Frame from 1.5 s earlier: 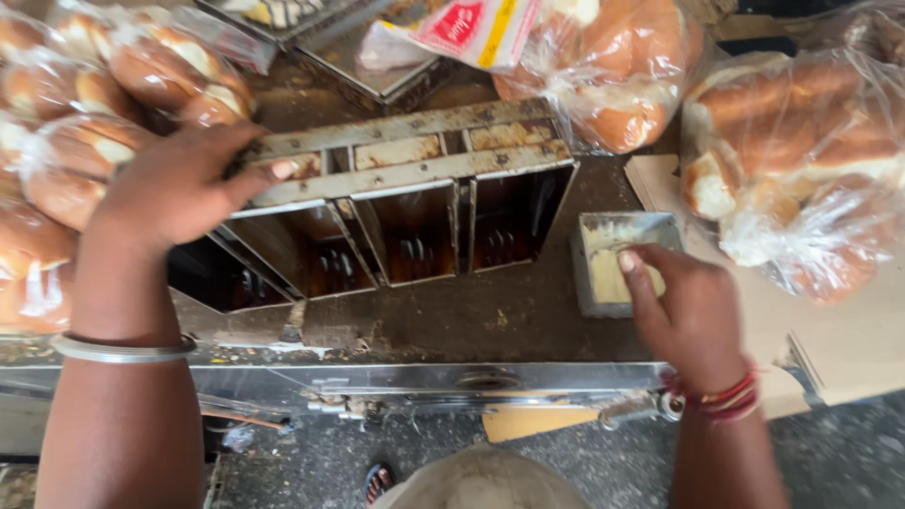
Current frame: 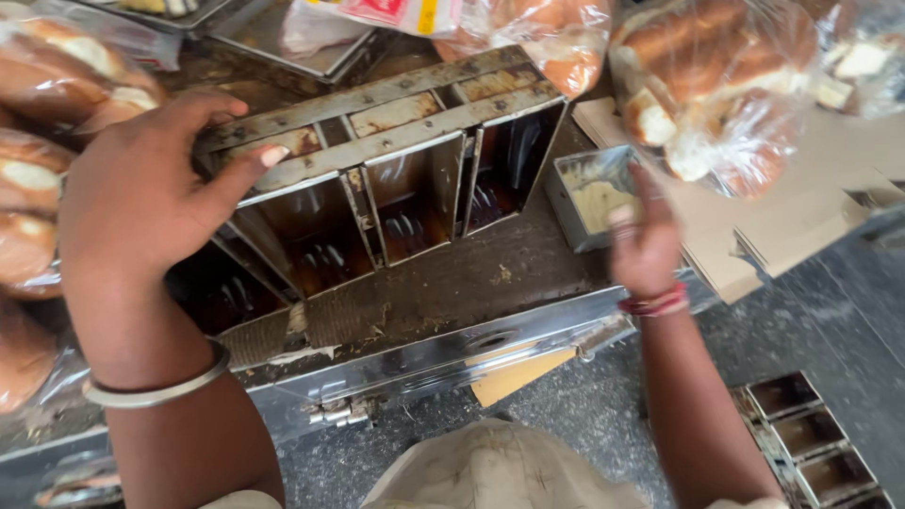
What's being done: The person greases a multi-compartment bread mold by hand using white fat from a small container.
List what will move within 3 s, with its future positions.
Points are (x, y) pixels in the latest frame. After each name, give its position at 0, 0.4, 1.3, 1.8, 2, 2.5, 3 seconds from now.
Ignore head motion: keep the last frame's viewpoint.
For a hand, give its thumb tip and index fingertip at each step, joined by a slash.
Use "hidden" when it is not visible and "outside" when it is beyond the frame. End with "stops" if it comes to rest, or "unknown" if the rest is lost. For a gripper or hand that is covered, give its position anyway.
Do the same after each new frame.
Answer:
left hand: (269, 160)/(232, 111) (266, 158)/(225, 108) (274, 178)/(236, 129) (268, 184)/(225, 125) (245, 164)/(209, 107) (249, 171)/(214, 111) (270, 180)/(226, 119)
right hand: (604, 212)/(624, 176) (605, 288)/(623, 252) (598, 224)/(633, 184) (640, 212)/(631, 219) (643, 224)/(635, 218) (631, 155)/(633, 142) (572, 276)/(587, 231)

